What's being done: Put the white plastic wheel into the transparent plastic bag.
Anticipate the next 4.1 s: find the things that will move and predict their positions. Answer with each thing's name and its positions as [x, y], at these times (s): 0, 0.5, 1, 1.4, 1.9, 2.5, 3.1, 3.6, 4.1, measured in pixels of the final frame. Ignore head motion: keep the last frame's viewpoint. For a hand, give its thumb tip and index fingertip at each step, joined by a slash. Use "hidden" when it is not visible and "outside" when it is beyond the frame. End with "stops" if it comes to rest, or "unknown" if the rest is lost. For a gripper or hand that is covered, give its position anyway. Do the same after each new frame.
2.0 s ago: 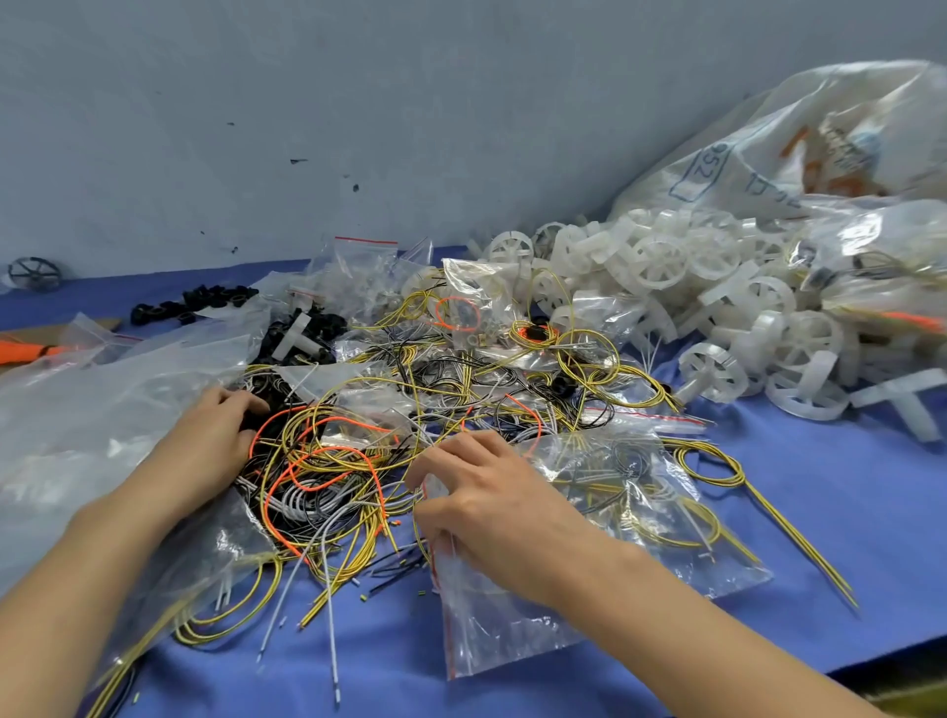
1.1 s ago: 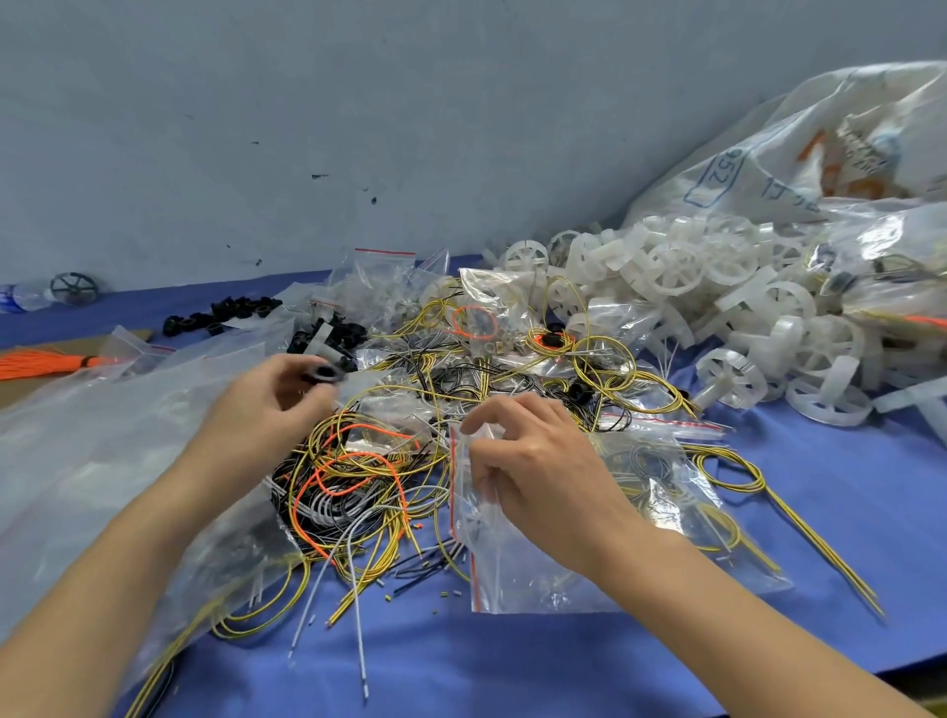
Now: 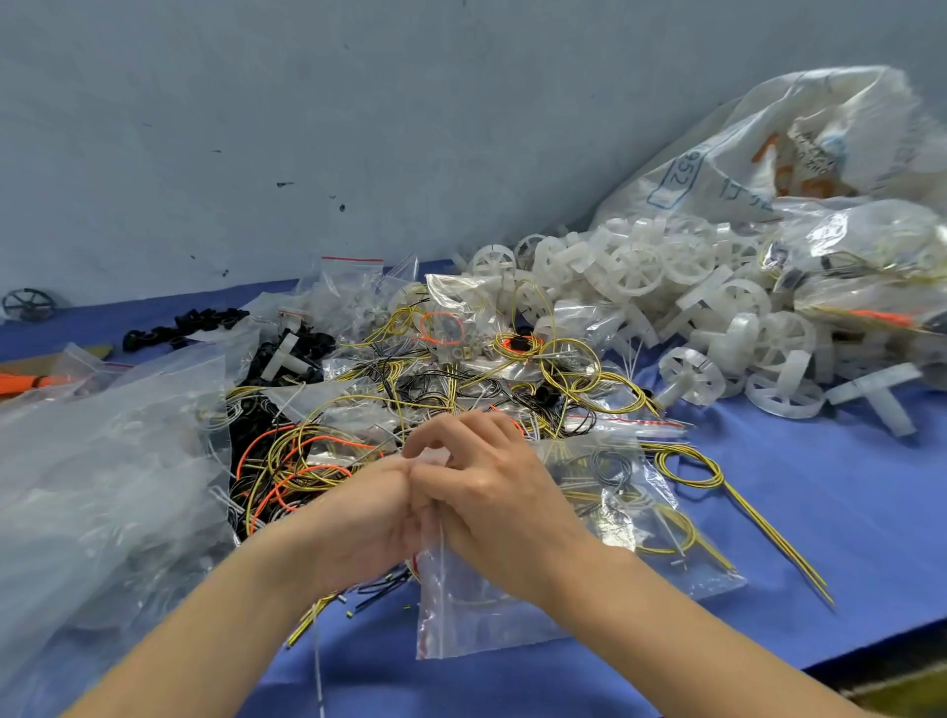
large clear zip bag with red strip: [577, 545] [549, 554] [549, 554] [549, 554] [549, 554] [549, 554] [549, 554] [552, 556] [554, 534]
white plastic wheel: [691, 378] [691, 378] [691, 378] [690, 370] [689, 362] [620, 313] [381, 391] [327, 503] [401, 476]
left hand: [456, 503]/[501, 473] [371, 408]/[393, 401] [488, 528]/[503, 526] [433, 453]/[457, 448] [407, 440]/[433, 427] [415, 413]/[438, 408] [339, 394]/[369, 396] [333, 485]/[315, 515] [366, 479]/[392, 483]
right hand: [433, 485]/[427, 503] [582, 340]/[547, 321] [615, 351]/[595, 324] [649, 338]/[639, 312] [705, 341]/[711, 321] [632, 297]/[629, 292] [397, 429]/[427, 345] [429, 519]/[406, 534] [442, 468]/[420, 471]

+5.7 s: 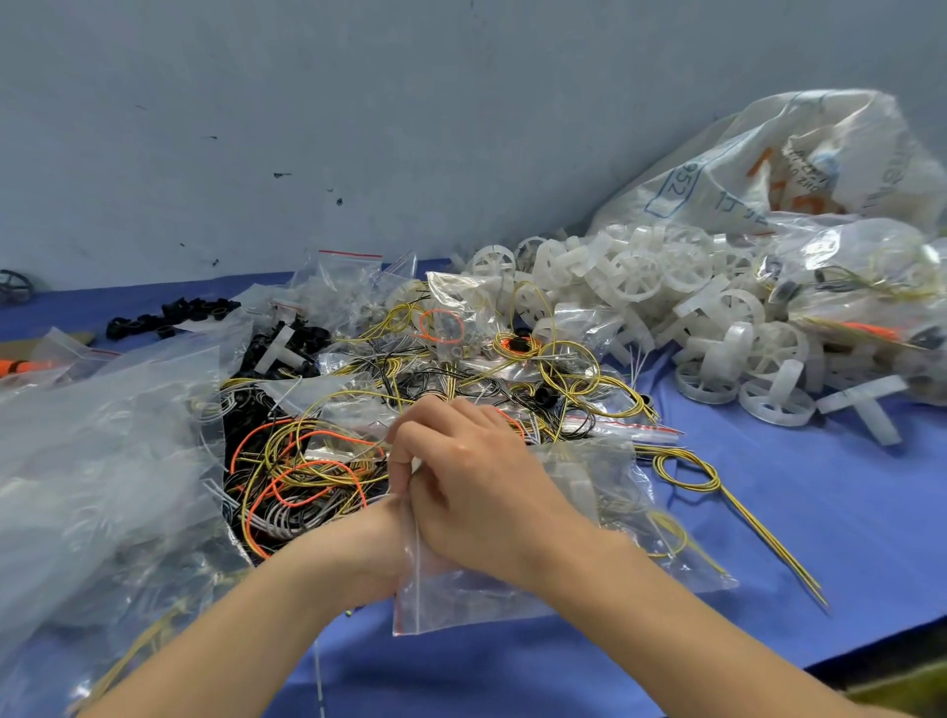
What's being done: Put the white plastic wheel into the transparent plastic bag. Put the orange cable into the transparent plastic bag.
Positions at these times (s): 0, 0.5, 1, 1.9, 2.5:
large clear zip bag with red strip: [562, 540] [565, 538] [531, 550] stops
white plastic wheel: [571, 491] [578, 527] [584, 561] [598, 543] [598, 543]
white plastic wheel: [729, 355] [729, 355] [729, 355] [731, 351] [524, 313]
right hand: [422, 471]/[397, 482] [420, 484]/[392, 494] [489, 392]/[462, 392] [695, 369]/[707, 352] [542, 313]/[529, 293]

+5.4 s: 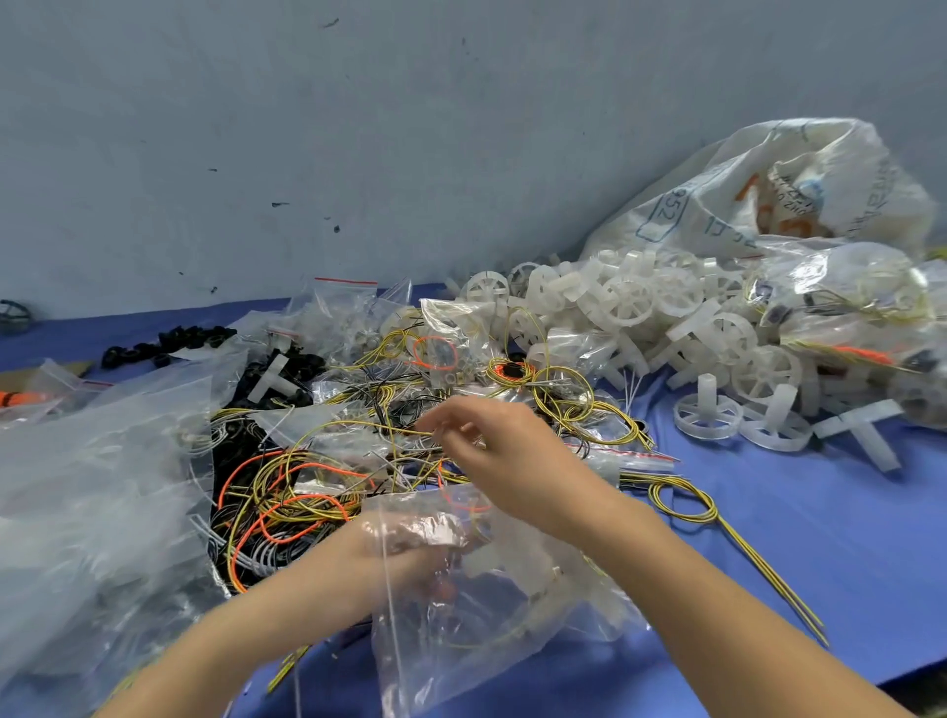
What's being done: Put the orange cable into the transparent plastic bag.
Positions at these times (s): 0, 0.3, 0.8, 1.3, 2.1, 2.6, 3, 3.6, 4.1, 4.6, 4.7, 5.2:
small clear zip bag of parts: [460, 332] [460, 332] [460, 332] [460, 332] [460, 332] [459, 338] [458, 340] [400, 428] [391, 421] [403, 481] [403, 477] [398, 442]
left hand: [449, 559]/[470, 559] [327, 511]/[355, 517] [281, 496]/[310, 473] [280, 487]/[279, 465] [416, 351]/[431, 350] [444, 347]/[443, 350] [437, 330]/[445, 335] [377, 439]/[390, 432] [382, 455]/[401, 441] [321, 461]/[346, 483] [316, 463]/[352, 478] [397, 465]/[388, 374]
right hand: [443, 425]/[414, 422] [511, 391]/[489, 389] [529, 379]/[507, 374] [549, 372]/[529, 362] [523, 375]/[505, 368] [534, 366]/[513, 358] [497, 336]/[485, 358] [418, 400]/[404, 388] [423, 437]/[420, 420] [439, 402]/[431, 409] [412, 432]/[411, 410] [427, 406]/[419, 372]

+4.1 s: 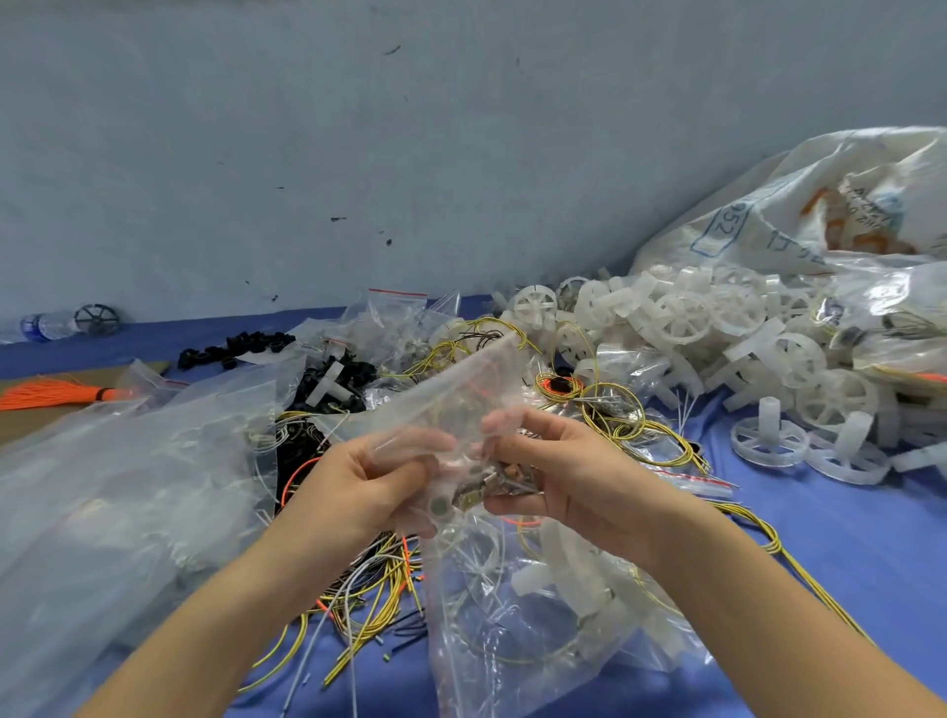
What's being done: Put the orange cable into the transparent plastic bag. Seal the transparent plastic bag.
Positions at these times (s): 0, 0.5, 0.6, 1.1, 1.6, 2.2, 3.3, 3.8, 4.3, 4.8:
large clear zip bag with red strip: [540, 614] [540, 614] [540, 614] [540, 614] [540, 614] [540, 614] [543, 610] [564, 604] [567, 589] [513, 428]
small clear zip bag of parts: [451, 432] [462, 492] [462, 487] [457, 451] [448, 444] [429, 423] [353, 631] [491, 605] [529, 578] [457, 541]
left hand: [440, 465]/[458, 452] [382, 467]/[407, 490] [376, 469]/[412, 486] [456, 476]/[448, 387] [421, 428]/[426, 412] [421, 392]/[409, 341] [373, 613]/[361, 638] [507, 605]/[521, 591] [531, 551]/[528, 578] [409, 399]/[412, 405]
right hand: [479, 449]/[477, 433] [496, 416]/[489, 423] [470, 444]/[470, 422] [484, 419]/[476, 386] [477, 437]/[468, 378] [420, 463]/[414, 456] [462, 472]/[451, 480] [453, 481]/[447, 489] [460, 472]/[469, 489] [532, 298]/[525, 306]

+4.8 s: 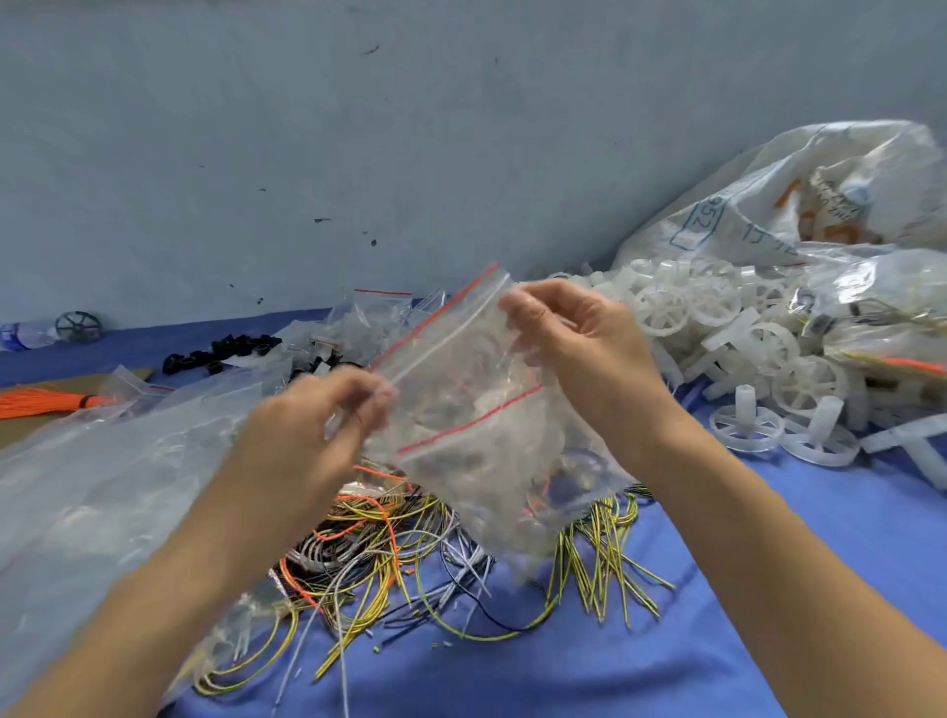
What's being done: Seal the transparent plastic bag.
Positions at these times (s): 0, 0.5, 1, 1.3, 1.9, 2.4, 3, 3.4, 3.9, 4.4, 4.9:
large clear zip bag with red strip: [496, 422] [451, 415] [446, 448] [444, 485] [450, 480] [461, 492] [450, 502] [442, 507] [415, 515] [402, 511] [388, 514]
left hand: [390, 396]/[394, 402] [359, 354]/[364, 348] [355, 363]/[349, 361] [344, 385]/[353, 379] [347, 376]/[364, 392] [382, 381]/[390, 380] [383, 386]/[393, 380] [382, 389]/[388, 391] [400, 380]/[397, 385] [408, 363]/[412, 367] [411, 356]/[412, 373]
right hand: [508, 293]/[501, 302] [528, 285]/[519, 301] [542, 333]/[519, 331] [511, 353]/[489, 364] [525, 333]/[503, 341] [410, 371]/[414, 371] [407, 369]/[406, 371] [422, 365]/[421, 369] [413, 368]/[411, 367] [414, 353]/[409, 353] [406, 354]/[401, 357]

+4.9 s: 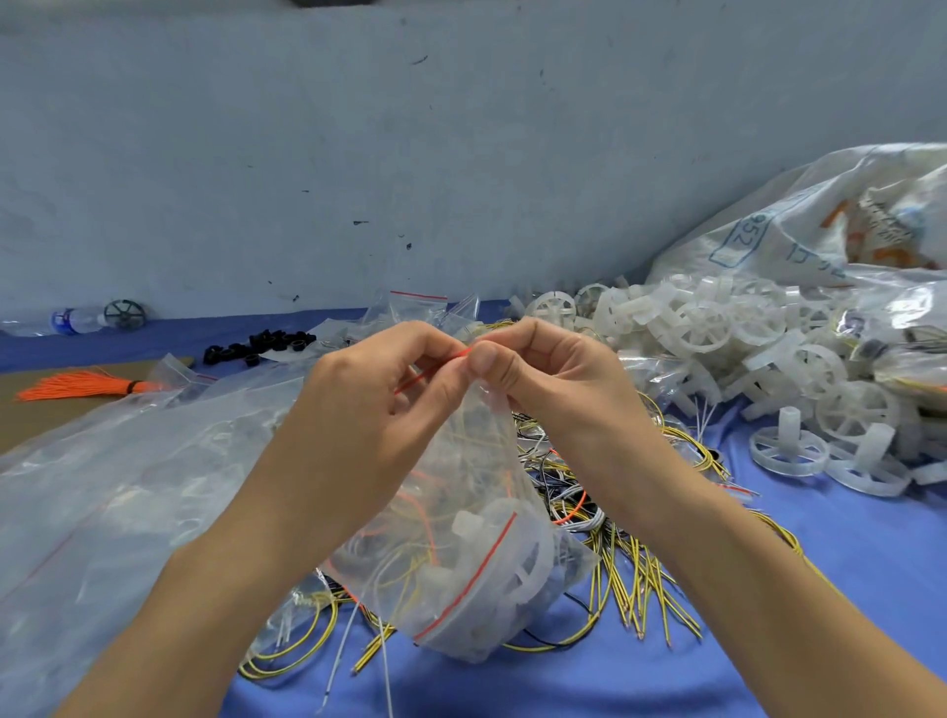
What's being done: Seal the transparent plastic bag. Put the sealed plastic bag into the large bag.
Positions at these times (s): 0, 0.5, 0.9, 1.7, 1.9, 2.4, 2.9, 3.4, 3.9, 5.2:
large clear zip bag with red strip: [456, 511] [458, 508] [466, 504] [531, 428] [623, 398] outside outside outside outside hidden
left hand: [481, 358]/[478, 375] [477, 356]/[473, 379] [476, 368]/[463, 390] [435, 370]/[437, 380] [493, 341]/[491, 332] outside outside outside outside [91, 467]/[89, 475]
right hand: [476, 356]/[468, 358] [472, 346]/[460, 346] [493, 335]/[481, 350] [626, 275]/[614, 291] [729, 247]/[713, 269] outside outside outside outside [268, 434]/[278, 429]

